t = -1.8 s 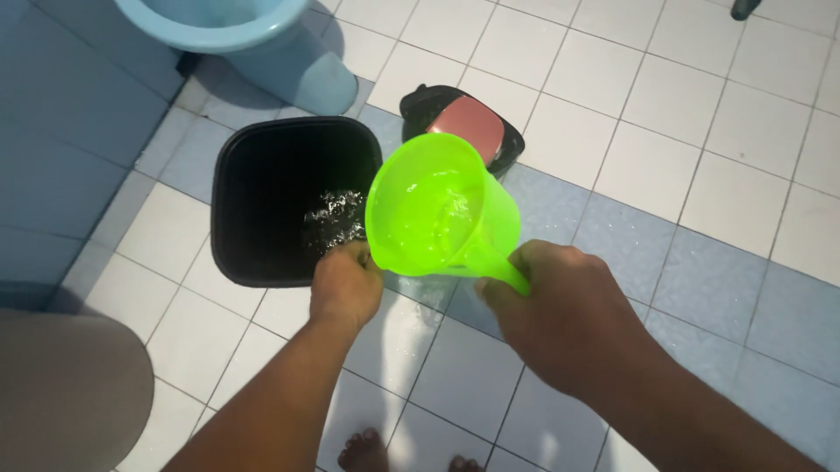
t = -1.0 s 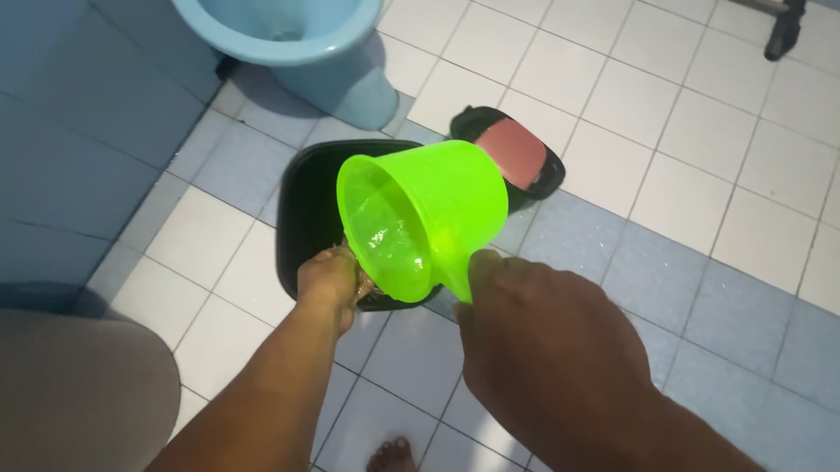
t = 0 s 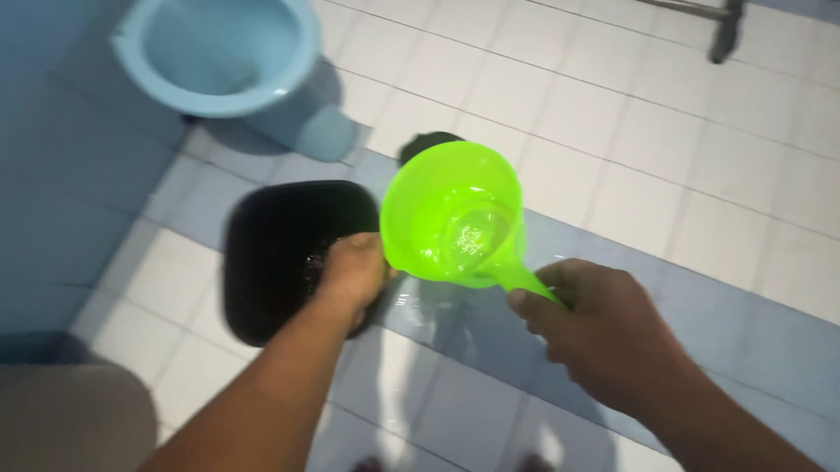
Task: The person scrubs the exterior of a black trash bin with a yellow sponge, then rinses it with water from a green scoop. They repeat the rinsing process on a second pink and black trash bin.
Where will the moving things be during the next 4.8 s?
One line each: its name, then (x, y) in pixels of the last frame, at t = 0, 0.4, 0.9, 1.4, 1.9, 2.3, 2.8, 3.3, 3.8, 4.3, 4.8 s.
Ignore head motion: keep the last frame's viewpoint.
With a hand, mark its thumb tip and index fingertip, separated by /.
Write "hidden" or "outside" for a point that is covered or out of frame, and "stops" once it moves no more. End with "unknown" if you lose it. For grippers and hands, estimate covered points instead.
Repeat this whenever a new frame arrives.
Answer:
green plastic water scoop: (454, 218) (578, 196) (611, 157) (627, 157) (629, 181) (677, 191) (751, 184) (747, 192) (740, 188) (757, 180) (751, 180)
black trash bin: (299, 262) (373, 248) stops
black and pink swing bin lid: (430, 147) (430, 147) (430, 147) (430, 147) (473, 172) (497, 175) (591, 216) (599, 230) (602, 233) (591, 218) (593, 220)
left hand: (394, 243)/(406, 252) (472, 236)/(470, 245) (513, 226)/(498, 233) (524, 215)/(527, 187) (506, 213)/(507, 199) (536, 213)/(527, 202) (614, 204)/(601, 196) (623, 191)/(615, 185) (627, 195)/(618, 197) (605, 188)/(596, 192) (607, 189)/(597, 191)
right hand: (519, 302)/(534, 310) (626, 265)/(634, 269) (648, 213)/(658, 222) (660, 207)/(662, 207) (648, 228)/(655, 216) (700, 236)/(705, 217) (759, 238)/(776, 217) (760, 239)/(781, 218) (758, 237)/(783, 215) (772, 233)/(800, 211) (768, 232)/(796, 211)

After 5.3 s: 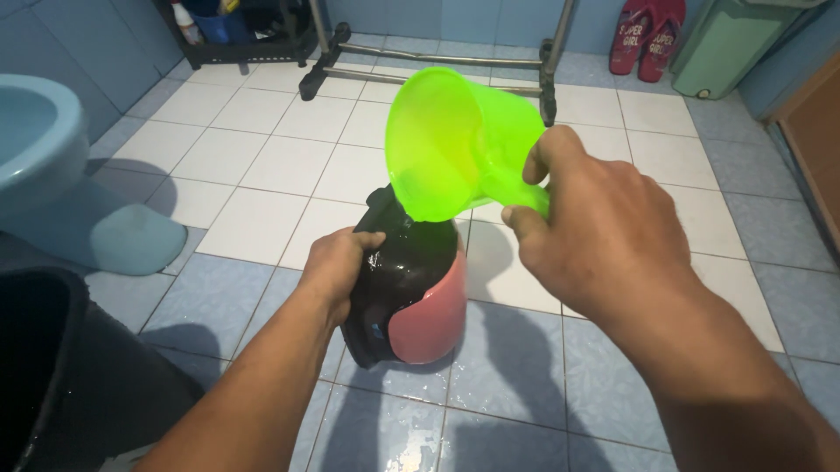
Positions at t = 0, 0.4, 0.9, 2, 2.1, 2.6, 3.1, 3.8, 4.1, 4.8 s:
green plastic water scoop: (462, 147) (467, 134) (426, 156) (516, 128) (522, 123) (530, 122) (548, 128) (548, 94) (539, 108) (472, 122)
black and pink swing bin lid: (404, 281) (409, 277) (358, 252) (409, 284) (409, 286) (414, 278) (407, 273) (417, 262) (401, 250) (398, 236)
left hand: (379, 233)/(387, 231) (394, 255)/(394, 247) (396, 271)/(393, 237) (357, 268)/(367, 270) (354, 270)/(359, 275) (336, 272)/(339, 279) (327, 276)/(338, 278) (388, 278)/(380, 261) (396, 288)/(392, 265) (385, 292)/(385, 283)
right hand: (518, 217)/(544, 175) (525, 212)/(556, 172) (500, 230)/(527, 185) (564, 210)/(601, 172) (568, 207)/(607, 169) (575, 206)/(618, 169) (581, 218)/(617, 183) (580, 203)/(622, 171) (572, 208)/(613, 178) (514, 219)/(551, 190)

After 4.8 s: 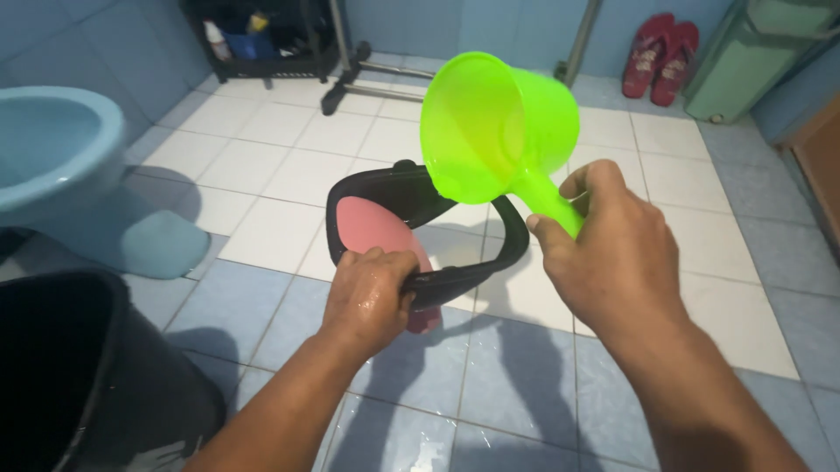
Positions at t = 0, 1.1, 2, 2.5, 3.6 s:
green plastic water scoop: (497, 128) (26, 112) hidden outside outside
black and pink swing bin lid: (423, 239) (82, 293) outside outside outside
left hand: (409, 292)/(410, 283) (111, 347)/(91, 324) outside outside outside
right hand: (537, 222)/(574, 194) (158, 221)/(199, 162) outside outside outside

